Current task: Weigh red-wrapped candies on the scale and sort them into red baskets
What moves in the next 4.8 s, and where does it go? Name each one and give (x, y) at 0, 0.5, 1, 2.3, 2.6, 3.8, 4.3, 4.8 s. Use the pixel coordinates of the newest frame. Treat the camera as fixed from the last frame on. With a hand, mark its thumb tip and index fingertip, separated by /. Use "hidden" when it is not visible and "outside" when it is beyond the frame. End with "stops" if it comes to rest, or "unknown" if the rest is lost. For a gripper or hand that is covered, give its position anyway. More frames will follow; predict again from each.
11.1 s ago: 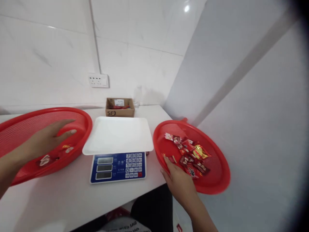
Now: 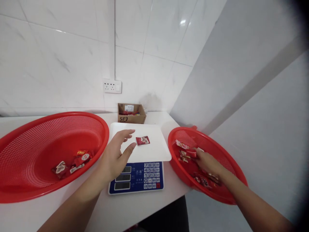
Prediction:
red and gold snack packet: (173, 152) (156, 147) (132, 143) (129, 141) stops
red snack packet with black lettering: (191, 153) (173, 145) (160, 142) (150, 151) stops
left hand: (134, 143)/(134, 132) (146, 152)/(145, 136) (133, 144)/(135, 134) (140, 149)/(141, 144) (139, 148)/(140, 143) (138, 153)/(140, 142) (140, 152)/(139, 138) (132, 150)/(132, 143)
right hand: (194, 154)/(188, 151) (169, 148)/(166, 143) (153, 145)/(154, 138) (178, 161)/(176, 159) (184, 149)/(180, 149) unknown

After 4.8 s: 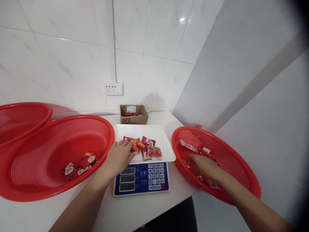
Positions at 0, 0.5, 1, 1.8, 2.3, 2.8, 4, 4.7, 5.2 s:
red plastic basket: (20, 124) (20, 124) (20, 124) (20, 124) (20, 124) (71, 126) (85, 132) stops
red and gold snack packet: (132, 143) (132, 143) (132, 143) (132, 143) (132, 143) (132, 143) (142, 142) (97, 121) (93, 140)
small orange-red candy packet: hidden (156, 152) (140, 155) (136, 154) (133, 154) (133, 154) (136, 140) (93, 120) (100, 126)
left hand: (136, 152)/(135, 144) (138, 154)/(137, 148) (141, 159)/(143, 147) (159, 166)/(159, 148) (124, 139)/(123, 125) (85, 135)/(80, 137) (143, 140)/(135, 140) (100, 117)/(93, 121) (143, 142)/(139, 132)

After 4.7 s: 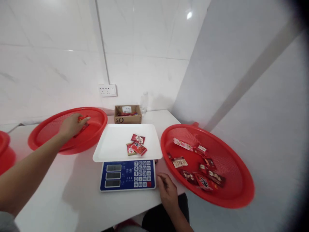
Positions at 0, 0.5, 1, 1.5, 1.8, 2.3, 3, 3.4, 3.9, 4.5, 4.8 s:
red plastic basket with rim tab: (206, 165) (206, 165) (206, 165) (206, 165) (206, 165) (206, 165) (206, 165) (206, 165) (206, 165) (210, 173) (216, 166)
dark red and white candy packet: (138, 139) (138, 139) (137, 136) (136, 133) (107, 118) hidden hidden hidden hidden hidden hidden
red and gold snack packet: (83, 121) (81, 138) stops
red snack packet with black lettering: (139, 148) (139, 148) (144, 146) (138, 136) (107, 116) hidden hidden hidden (81, 141) stops
small orange-red candy packet: (84, 121) (92, 126) (99, 131) stops
left hand: (90, 117)/(85, 121) (128, 140)/(128, 131) (147, 153)/(144, 143) (143, 139)/(138, 133) (114, 117)/(109, 116) (89, 118)/(85, 121) (94, 128)/(91, 129) (116, 136)/(115, 140) (118, 142)/(119, 139) (120, 147)/(123, 145) (122, 151)/(125, 148)
right hand: (159, 178)/(156, 176) (159, 178)/(156, 176) (158, 178)/(155, 177) (158, 178)/(155, 177) (158, 179)/(155, 177) (157, 179)/(156, 177) (158, 177)/(154, 176) (173, 199)/(169, 192) (205, 188)/(182, 192) (190, 202)/(195, 202) (195, 195)/(199, 196)

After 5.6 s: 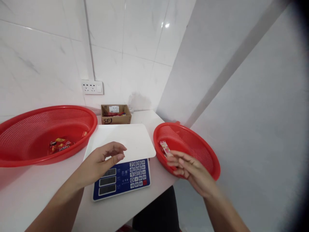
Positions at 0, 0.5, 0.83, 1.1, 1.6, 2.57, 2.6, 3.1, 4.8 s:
long pink candy packet: (165, 148) (165, 148) (168, 143) (170, 140) (142, 146) (109, 139) (110, 139) (116, 141) (115, 148)
cream and brown chocolate packet: hidden hidden hidden (174, 147) (153, 144) (121, 144) (122, 145) (139, 149) (130, 150)
left hand: (123, 155)/(125, 151) (121, 155)/(124, 152) (121, 154)/(124, 150) (121, 154)/(124, 151) (132, 157)/(132, 141) (121, 144)/(117, 130) (122, 144)/(118, 131) (112, 145)/(118, 142) (117, 148)/(119, 146)
right hand: (176, 158)/(168, 152) (159, 154)/(156, 144) unknown

